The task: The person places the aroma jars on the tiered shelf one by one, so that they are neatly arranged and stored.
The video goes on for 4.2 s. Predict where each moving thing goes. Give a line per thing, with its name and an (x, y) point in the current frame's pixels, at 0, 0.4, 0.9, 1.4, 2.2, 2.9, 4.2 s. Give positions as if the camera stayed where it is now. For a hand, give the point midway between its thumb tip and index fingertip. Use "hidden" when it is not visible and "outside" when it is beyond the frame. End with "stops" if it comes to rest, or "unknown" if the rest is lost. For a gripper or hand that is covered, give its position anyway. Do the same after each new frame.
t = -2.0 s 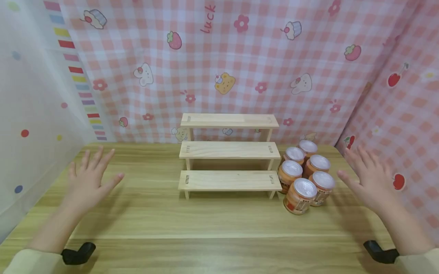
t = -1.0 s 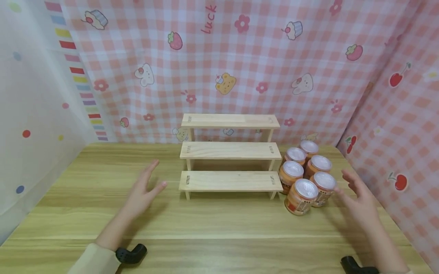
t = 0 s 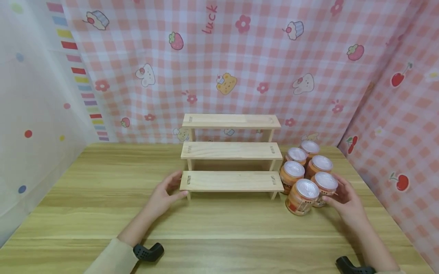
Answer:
orange aroma jar with white lid: (324, 188) (324, 188) (326, 189) (335, 186) (341, 178) (306, 158) (245, 113)
right hand: (321, 183) (320, 183) (322, 183) (333, 180) (342, 173) (309, 152) (247, 106)

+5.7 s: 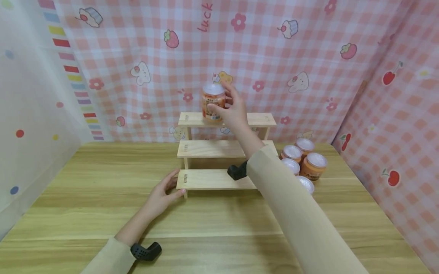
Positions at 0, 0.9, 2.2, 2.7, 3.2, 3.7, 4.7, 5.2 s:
orange aroma jar with white lid: (304, 190) (304, 190) (304, 190) (304, 190) (304, 190) (297, 193) stops
right hand: (214, 94) (213, 97) (247, 141) (274, 161) (294, 175) (299, 183) stops

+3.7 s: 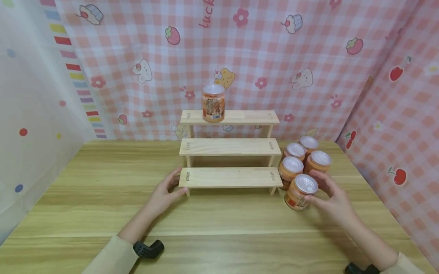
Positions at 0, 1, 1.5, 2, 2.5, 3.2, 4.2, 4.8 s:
orange aroma jar with white lid: (300, 193) (300, 192) (299, 191) (299, 177) (291, 157) (277, 127) (259, 100) (251, 102)
right hand: (302, 182) (301, 185) (299, 183) (300, 168) (292, 148) (277, 118) (260, 91) (252, 91)

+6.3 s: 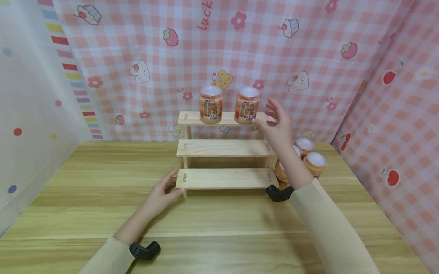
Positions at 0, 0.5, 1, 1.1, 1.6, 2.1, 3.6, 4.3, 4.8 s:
orange aroma jar with white lid: (314, 164) (314, 164) (314, 164) (314, 164) (314, 164) (311, 168) (319, 166) (313, 154) (289, 146)
right hand: (258, 110) (273, 131) (297, 146) (302, 149) (316, 156) (314, 160) (318, 158) (311, 146) (288, 138)

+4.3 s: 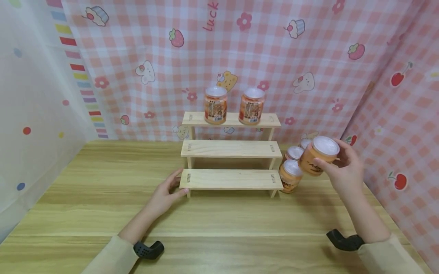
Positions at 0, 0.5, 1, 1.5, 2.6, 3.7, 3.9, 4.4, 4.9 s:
orange aroma jar with white lid: (319, 156) (294, 148) (265, 141) (240, 134) (217, 135) stops
right hand: (317, 148) (293, 140) (266, 132) (241, 125) (217, 126) (219, 129) (225, 131) (249, 146) (275, 159)

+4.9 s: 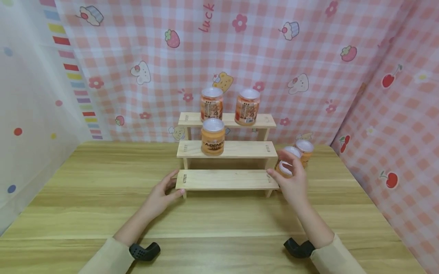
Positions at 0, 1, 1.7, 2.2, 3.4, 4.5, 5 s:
orange aroma jar with white lid: (285, 174) (286, 176) (286, 176) (287, 176) (292, 164) (268, 137) (258, 135)
right hand: (270, 159) (287, 165) (285, 167) (287, 167) (294, 154) (268, 125) (258, 123)

